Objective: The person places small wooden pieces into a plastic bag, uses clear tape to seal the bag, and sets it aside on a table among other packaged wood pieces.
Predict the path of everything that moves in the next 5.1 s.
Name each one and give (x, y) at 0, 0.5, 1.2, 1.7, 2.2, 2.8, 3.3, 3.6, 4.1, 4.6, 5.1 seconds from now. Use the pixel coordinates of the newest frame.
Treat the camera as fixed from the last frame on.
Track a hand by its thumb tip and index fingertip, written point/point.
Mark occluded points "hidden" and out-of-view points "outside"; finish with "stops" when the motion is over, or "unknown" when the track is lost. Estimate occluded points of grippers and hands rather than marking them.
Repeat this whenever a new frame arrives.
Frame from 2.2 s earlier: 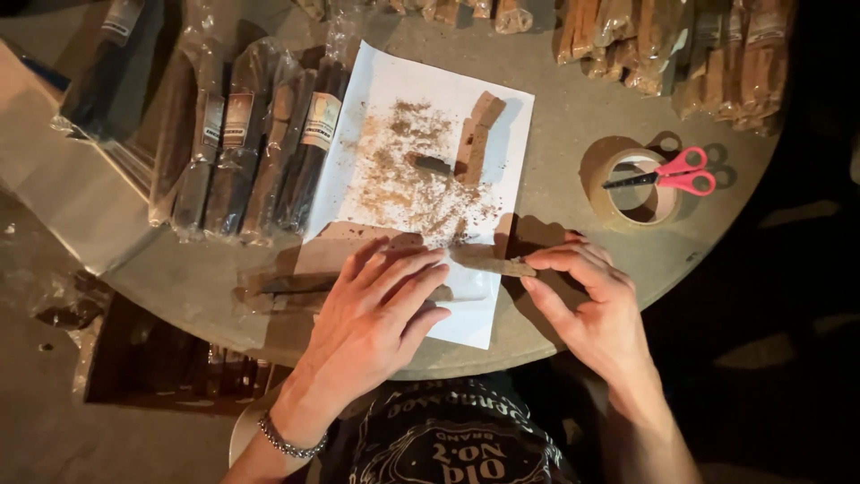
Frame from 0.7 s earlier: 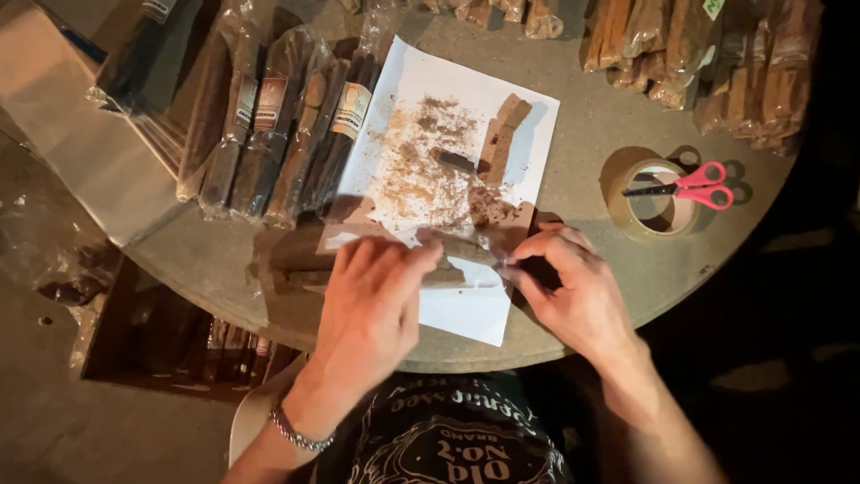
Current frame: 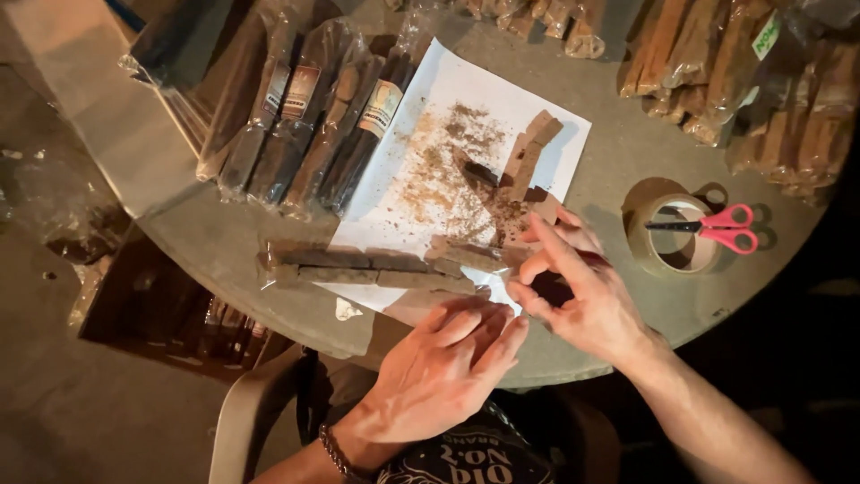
clear plastic bag of wood pieces: (390, 272) (386, 272) (384, 270) (382, 271) (378, 273) (375, 283) (376, 276) (371, 277) (377, 279) (372, 275) (372, 269)
light brown wooden stick: (470, 255) (470, 255) (448, 252) (420, 251) (413, 250) (382, 264) (385, 260) (379, 263) (392, 261) (383, 258) hidden
brown wooden stick: (520, 167) (520, 167) (520, 167) (520, 167) (520, 167) (520, 167) (523, 167) (525, 169) (526, 265) (486, 258) (462, 254)
left hand: (513, 347)/(518, 316) (507, 345)/(516, 314) (505, 346)/(513, 317) (500, 347)/(510, 316) (498, 348)/(508, 318) (503, 345)/(506, 319) (507, 355)/(512, 334) (501, 365)/(505, 352) (507, 374)/(511, 358) (508, 377)/(512, 362) (422, 286)/(430, 239)
right hand: (511, 289)/(536, 218) (515, 292)/(542, 223) (494, 274)/(492, 273) (491, 281)/(475, 252) (482, 264)/(465, 261) (519, 234)/(418, 253) (585, 168)/(546, 150) (551, 172)/(522, 168) (597, 277)/(543, 259) (497, 275)/(506, 236) (508, 268)/(499, 227)

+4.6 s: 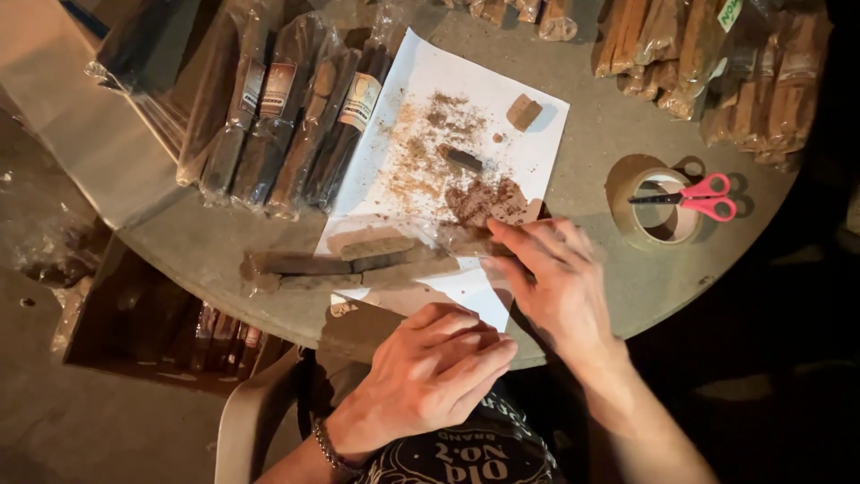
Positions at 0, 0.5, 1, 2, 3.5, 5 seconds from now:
clear plastic bag of wood pieces: (365, 269) (365, 264) (365, 263) (356, 261) (339, 281) (344, 276)
light brown wooden stick: (376, 247) hidden hidden hidden (295, 268) (293, 265)
brown wooden stick: (477, 246) (453, 243) (435, 249) (390, 243) (375, 266) (369, 262)
small brown wooden block: (523, 112) (523, 112) (523, 112) (523, 112) (523, 112) (502, 269)
left hand: (508, 358)/(510, 342) (416, 277)/(421, 229) (409, 272)/(403, 235) (343, 246)/(341, 218) (236, 257)/(254, 222) (235, 260)/(249, 231)
right hand: (489, 261)/(495, 222) (499, 253)/(488, 214) (481, 275)/(481, 226) (479, 280)/(484, 259) (454, 303)/(437, 217) (514, 277)/(507, 269)

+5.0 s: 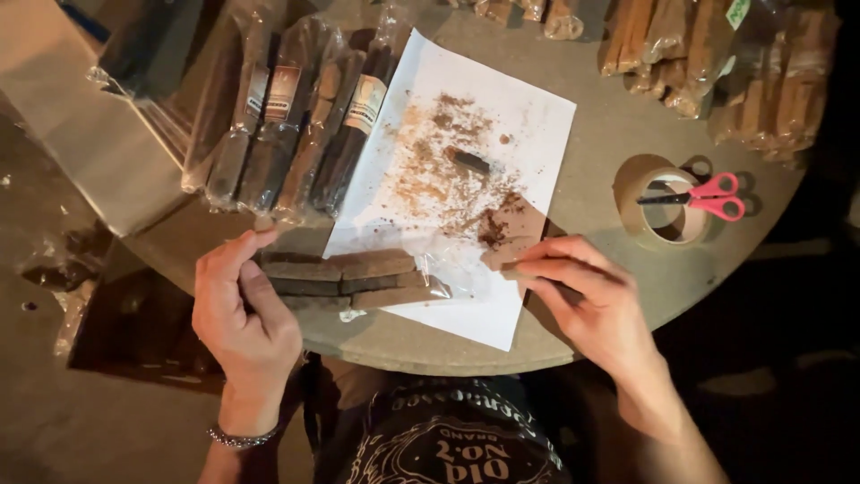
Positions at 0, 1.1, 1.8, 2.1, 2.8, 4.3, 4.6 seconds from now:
light brown wooden stick: (301, 269) (298, 268) hidden hidden hidden (280, 269) (282, 272)
brown wooden stick: (376, 265) (373, 261) hidden hidden hidden (354, 265) (353, 267)
small brown wooden block: (512, 270) (432, 259) hidden hidden hidden hidden hidden
left hand: (243, 265)/(257, 236) (244, 261)/(259, 233) (370, 271)/(370, 234) (381, 260)/(391, 231) (369, 257)/(400, 231) unknown
right hand: (523, 278)/(517, 271) (453, 269)/(451, 265) (475, 276)/(467, 240) (451, 269)/(458, 215) (460, 275)/(450, 224) (444, 274)/(449, 216) (443, 276)/(453, 218)

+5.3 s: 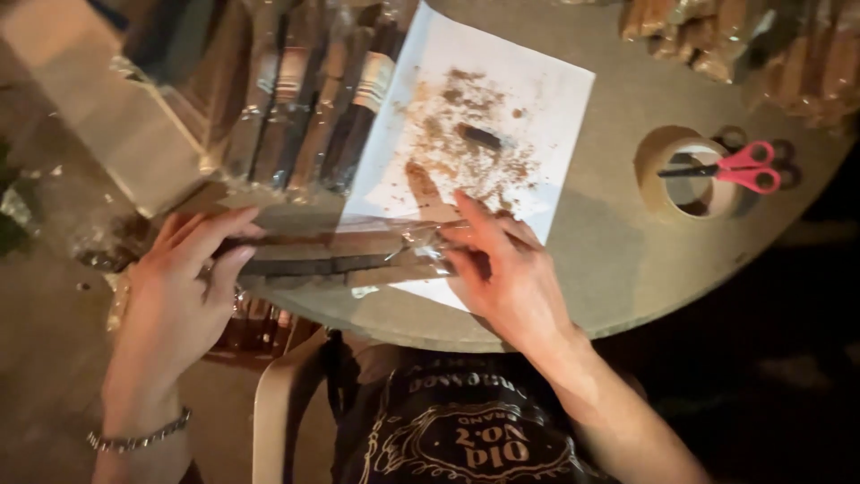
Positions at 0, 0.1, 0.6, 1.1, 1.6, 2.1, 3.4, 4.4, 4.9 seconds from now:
clear plastic bag of wood pieces: (343, 253) (339, 255) (328, 258) (328, 262) (338, 255) stops
light brown wooden stick: (294, 249) (289, 250) (275, 250) hidden hidden hidden hidden hidden hidden
brown wooden stick: (367, 243) (362, 244) (351, 245) (348, 245) (359, 238) hidden hidden hidden hidden
short black wood piece: (481, 137) (481, 137) (481, 137) (481, 137) (481, 137) (481, 137) (480, 248) (431, 243) hidden
left hand: (246, 251)/(254, 215) (247, 245)/(256, 217) (212, 238)/(182, 178) (329, 294)/(313, 269) (351, 279)/(338, 255) (405, 275)/(396, 248) (400, 264)/(401, 253) (404, 279)/(397, 248) (400, 284)/(396, 263)
right hand: (451, 254)/(459, 197) (449, 254)/(458, 196) (454, 252)/(450, 199) (453, 250)/(446, 207) (449, 255)/(446, 202) (456, 261)/(447, 198) (483, 258)/(483, 195) (487, 254)/(493, 209) (431, 279)/(422, 252)

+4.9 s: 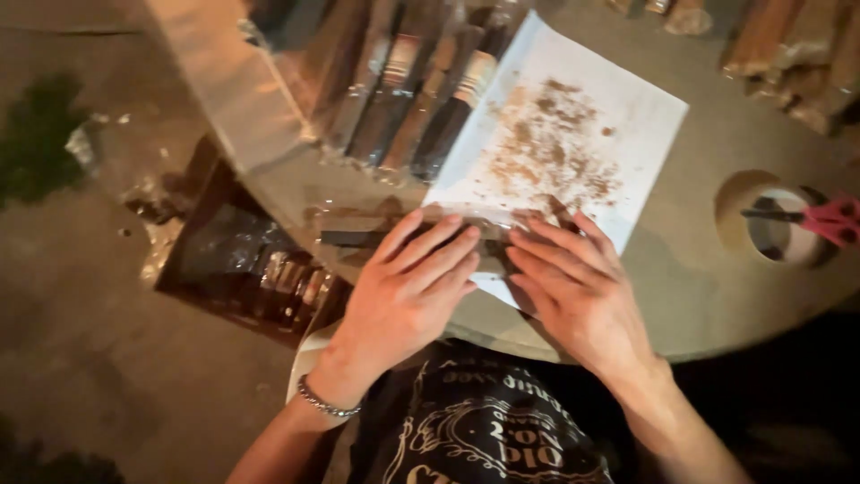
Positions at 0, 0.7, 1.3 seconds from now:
clear plastic bag of wood pieces: (419, 245) (435, 245) (492, 247)
left hand: (475, 280)/(478, 259) (477, 261)/(488, 254) (459, 252)/(468, 243)
right hand: (507, 280)/(507, 252) (550, 268)/(540, 256) (612, 294)/(604, 277)

